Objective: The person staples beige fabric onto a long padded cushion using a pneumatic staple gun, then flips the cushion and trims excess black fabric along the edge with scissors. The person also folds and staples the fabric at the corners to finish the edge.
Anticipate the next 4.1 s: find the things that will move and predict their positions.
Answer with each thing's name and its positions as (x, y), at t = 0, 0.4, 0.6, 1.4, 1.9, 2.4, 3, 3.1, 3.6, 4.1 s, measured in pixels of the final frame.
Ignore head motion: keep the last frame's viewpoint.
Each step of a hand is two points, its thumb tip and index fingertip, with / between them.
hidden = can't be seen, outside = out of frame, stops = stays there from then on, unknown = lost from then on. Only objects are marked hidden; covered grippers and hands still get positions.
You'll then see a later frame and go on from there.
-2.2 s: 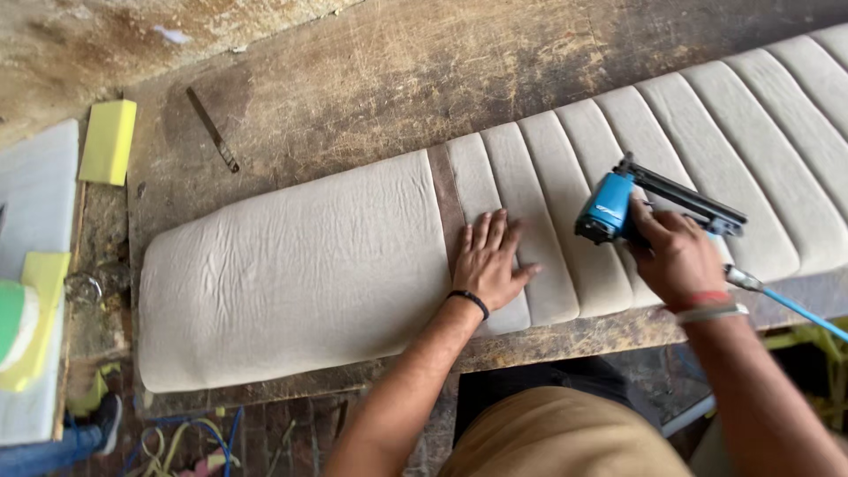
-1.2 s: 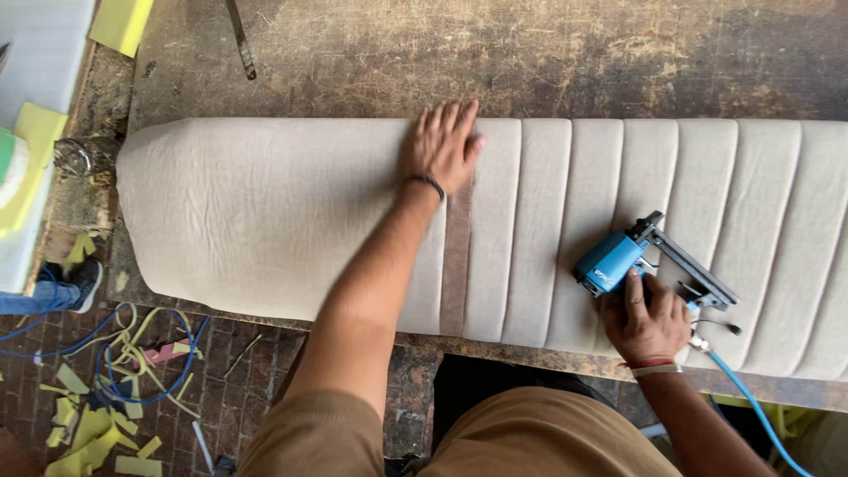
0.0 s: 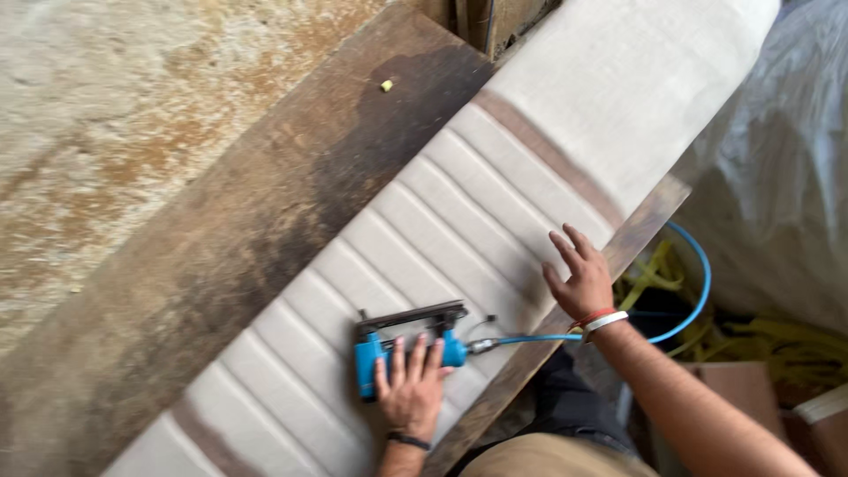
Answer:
blue pneumatic staple gun: (408, 347) (489, 293) (417, 275) (417, 275) (417, 275) (417, 275) (417, 275) (417, 275) (417, 275) (424, 289)
left hand: (451, 366)/(438, 338) (532, 310)/(516, 284) (542, 307)/(526, 282) (529, 305)/(513, 279) (517, 305)/(510, 279) (464, 298)/(453, 273) (412, 429)/(372, 424) (409, 451)/(371, 451) outside outside
right hand: (545, 266)/(551, 232) (548, 237)/(546, 194) (538, 193)/(537, 152) (533, 186)/(531, 151) (533, 184)/(530, 152) (535, 174)/(529, 153) (449, 312)/(419, 286) (445, 312)/(417, 281) (446, 318)/(431, 269) (445, 290)/(432, 279)

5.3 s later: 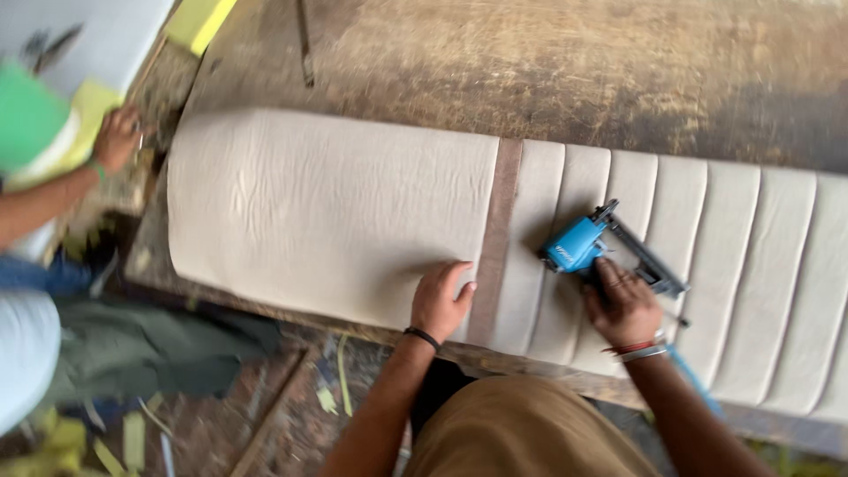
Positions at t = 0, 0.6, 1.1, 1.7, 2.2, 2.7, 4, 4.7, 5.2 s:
blue pneumatic staple gun: (612, 257) (617, 283) stops
left hand: (474, 285)/(469, 264) (485, 282)/(496, 242) (484, 267)/(495, 237) (502, 291)/(488, 251) (508, 346)/(489, 298) (496, 310)/(489, 267) (496, 273)/(496, 232) (484, 279)/(489, 245) (487, 279)/(487, 262)
right hand: (590, 285)/(601, 259) (577, 314)/(610, 284) (570, 310)/(611, 274) (564, 300)/(604, 263) (559, 298)/(603, 260) (562, 301)/(607, 263) (565, 316)/(611, 282) (565, 314)/(614, 275) (619, 322)/(623, 307)

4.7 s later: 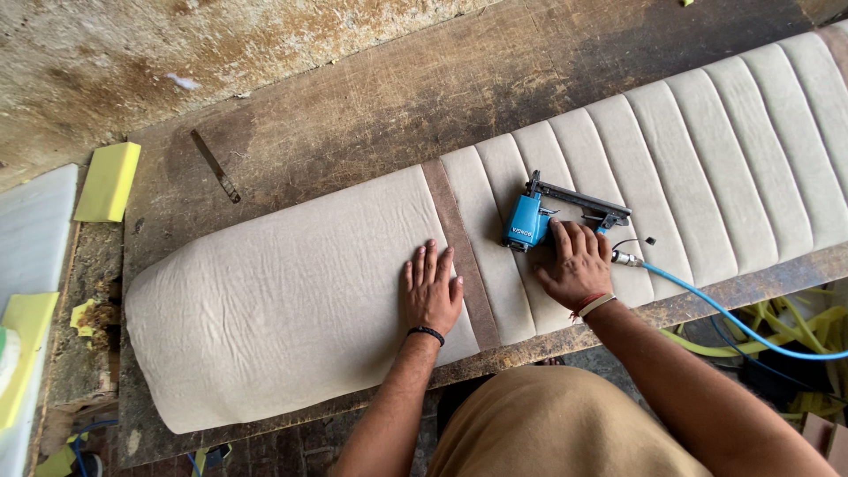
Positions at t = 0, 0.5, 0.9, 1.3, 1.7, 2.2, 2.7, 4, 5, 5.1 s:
blue pneumatic staple gun: (563, 223) (563, 223) (563, 223) (563, 223) (563, 223) (563, 223) (563, 223) (561, 237) (710, 251) (723, 262)
long beige padded cushion with plywood back: (517, 236) (517, 236) (517, 236) (517, 236) (517, 236) (517, 236) (517, 236) (517, 236) (517, 236) (676, 186)
left hand: (458, 277)/(447, 246) (460, 274)/(453, 261) (413, 277)/(428, 303) (408, 319)/(425, 349) (451, 310)/(462, 329) (480, 315)/(467, 342) (358, 305)/(367, 339) (431, 327)/(427, 296) (531, 218)/(526, 175) (542, 179)/(534, 142)
right hand: (538, 270)/(557, 218) (579, 250)/(577, 238) (664, 256)/(660, 292) (666, 265)/(662, 303) (630, 269)/(634, 294) (551, 291)/(579, 302) (624, 257)/(627, 276) (535, 268)/(552, 235) (671, 281)/(701, 266) (684, 293)/(715, 281)

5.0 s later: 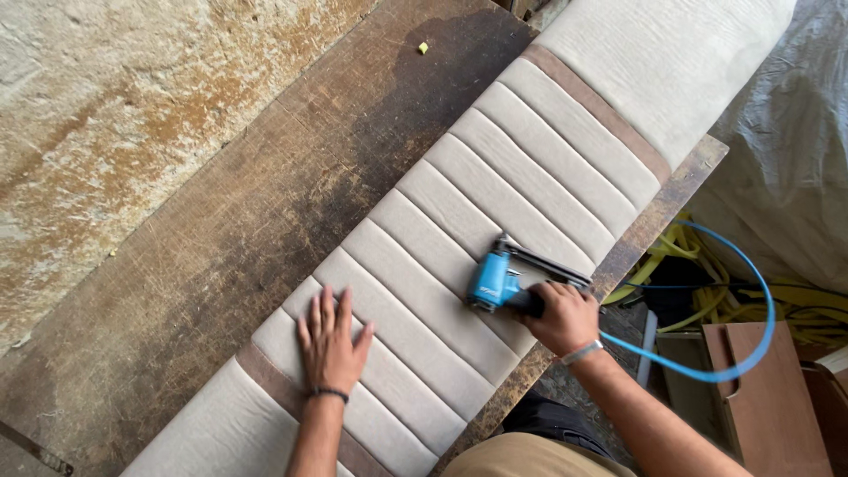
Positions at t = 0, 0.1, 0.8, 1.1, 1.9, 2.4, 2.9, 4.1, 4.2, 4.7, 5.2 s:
blue pneumatic staple gun: (526, 284) (542, 285) (575, 312) (568, 312) (592, 224) (696, 312) (663, 395) (580, 349) (552, 363) (509, 403) outside
long beige padded cushion with plywood back: (464, 252) (463, 253) (486, 254) (493, 242) (440, 182) (474, 306) (472, 339) (390, 280) stops
left hand: (371, 323)/(344, 287) (361, 283)/(335, 252) (353, 247)/(340, 262) (363, 243)/(339, 261) (387, 285)/(317, 238) (496, 418)/(488, 362) (525, 443)/(505, 400) outside/(432, 466) outside outside outside
right hand: (516, 317)/(531, 290) (532, 319)/(549, 295) (532, 326)/(573, 316) (537, 328)/(563, 327) (568, 236)/(576, 234) (674, 332)/(683, 326) (659, 424)/(667, 426) (587, 381)/(591, 380) (568, 395)/(571, 393) (511, 449)/(520, 446) outside

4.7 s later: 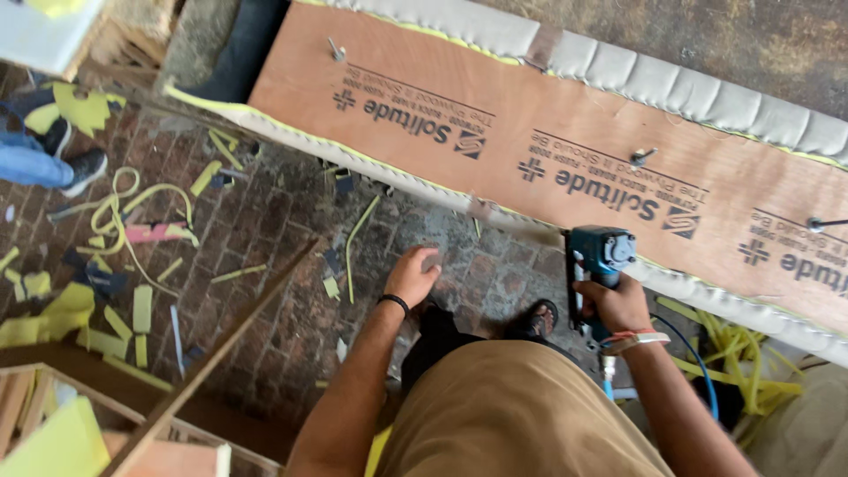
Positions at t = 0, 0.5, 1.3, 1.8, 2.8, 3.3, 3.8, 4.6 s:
blue pneumatic staple gun: (599, 276) (378, 175) outside (208, 34) stops
long wooden strip: (212, 355) (212, 355) hidden hidden (97, 386) (84, 430) (68, 422) (24, 438)
left hand: (437, 267)/(434, 252) (334, 232)/(336, 220) (235, 132)/(232, 108) (224, 130)/(228, 131) (172, 220)/(173, 218) (145, 421)/(148, 443) outside/(2, 466) outside
right hand: (580, 286)/(587, 293) (453, 217)/(465, 175) (372, 49)/(378, 35) (355, 54)/(356, 59) (226, 164)/(226, 166) (153, 301)/(158, 306) (134, 334)/(140, 334) (82, 317)/(92, 316)

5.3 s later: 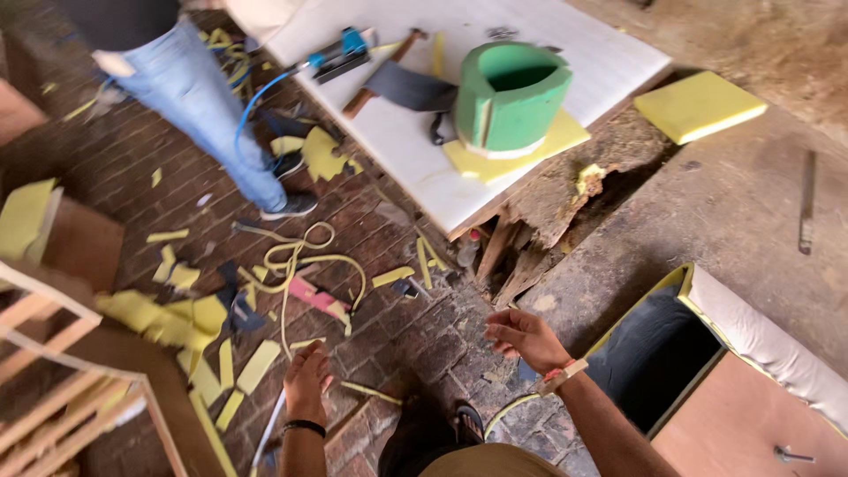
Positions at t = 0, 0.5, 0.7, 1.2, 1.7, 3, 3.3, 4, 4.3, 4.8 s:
green foam container: (511, 98) (511, 98) (512, 104) (515, 120) stops
large metal scissors: (525, 64) (525, 64) (525, 64) (525, 64) (504, 92) (692, 377) (738, 432) (738, 429) (736, 418) (745, 411)
left hand: (318, 355)/(319, 345) (408, 180)/(413, 178) (417, 167)/(423, 168) (487, 103)/(490, 86) (494, 111)/(489, 107) (676, 419)/(666, 425) (706, 424)/(706, 423) (705, 367)/(705, 372) (692, 365)/(692, 370) (698, 365)/(694, 371)
right hand: (495, 327)/(491, 322) (487, 175)/(519, 134) (473, 140)/(500, 106) (474, 156)/(503, 136) (473, 161)/(501, 144) (614, 408)/(602, 415) (672, 456)/(656, 463) (707, 458)/(676, 469) (681, 429)/(677, 460) (691, 417)/(686, 446)

